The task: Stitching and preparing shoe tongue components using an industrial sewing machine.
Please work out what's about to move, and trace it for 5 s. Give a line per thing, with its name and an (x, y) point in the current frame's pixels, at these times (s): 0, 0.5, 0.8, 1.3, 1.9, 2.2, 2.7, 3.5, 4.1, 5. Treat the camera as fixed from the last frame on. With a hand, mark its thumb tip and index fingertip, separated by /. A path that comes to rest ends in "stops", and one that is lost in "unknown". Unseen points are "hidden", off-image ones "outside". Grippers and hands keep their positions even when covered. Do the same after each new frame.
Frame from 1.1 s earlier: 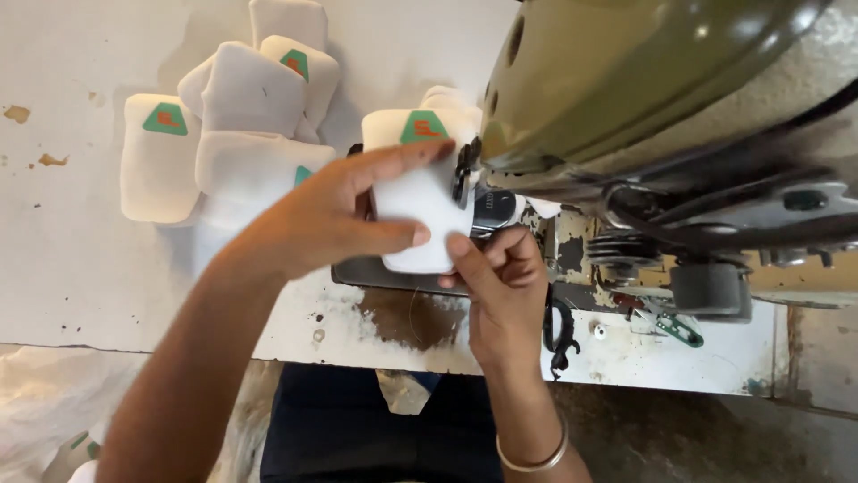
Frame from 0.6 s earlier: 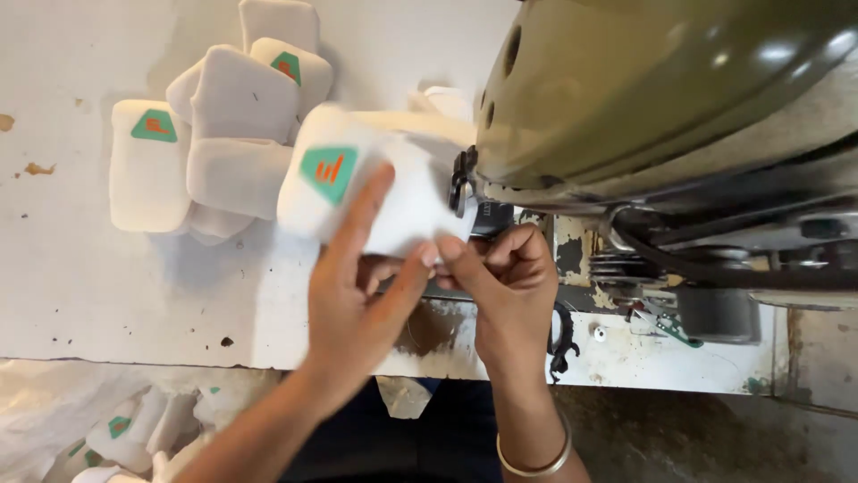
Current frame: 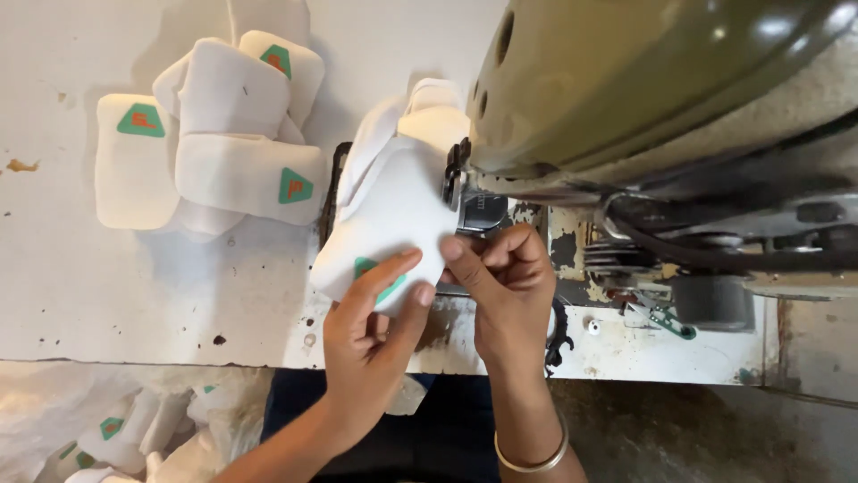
white shoe tongue with green logo: (389, 231) (406, 186) (394, 193) stops
white shoe tongue with green logo: (249, 176) (249, 176) (249, 176) (248, 256) (314, 416) (358, 418) (390, 397) (345, 235) (359, 237) (334, 222)
left hand: (426, 296)/(415, 263) (435, 233)/(433, 188) (340, 208)/(316, 167) (260, 238)/(229, 220) (307, 317)/(285, 281) (379, 411)/(368, 361) (414, 418)/(412, 364) (401, 283)/(383, 200) (384, 286)/(394, 195) (356, 250)/(327, 200)

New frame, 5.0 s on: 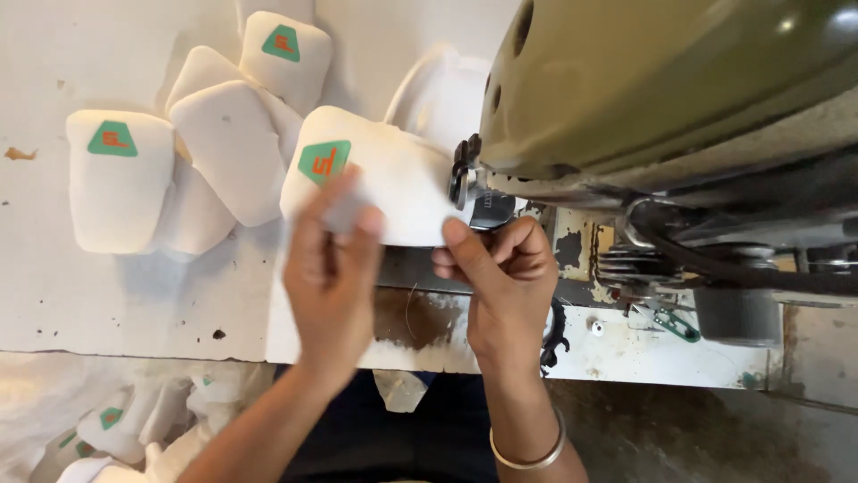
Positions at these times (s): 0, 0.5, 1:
white shoe tongue with green logo: (378, 181) (395, 225) (413, 173)
left hand: (386, 222)/(357, 169) (436, 298)/(422, 255) (429, 205)/(428, 162)
right hand: (461, 231)/(500, 259) (469, 241)/(502, 257) outside

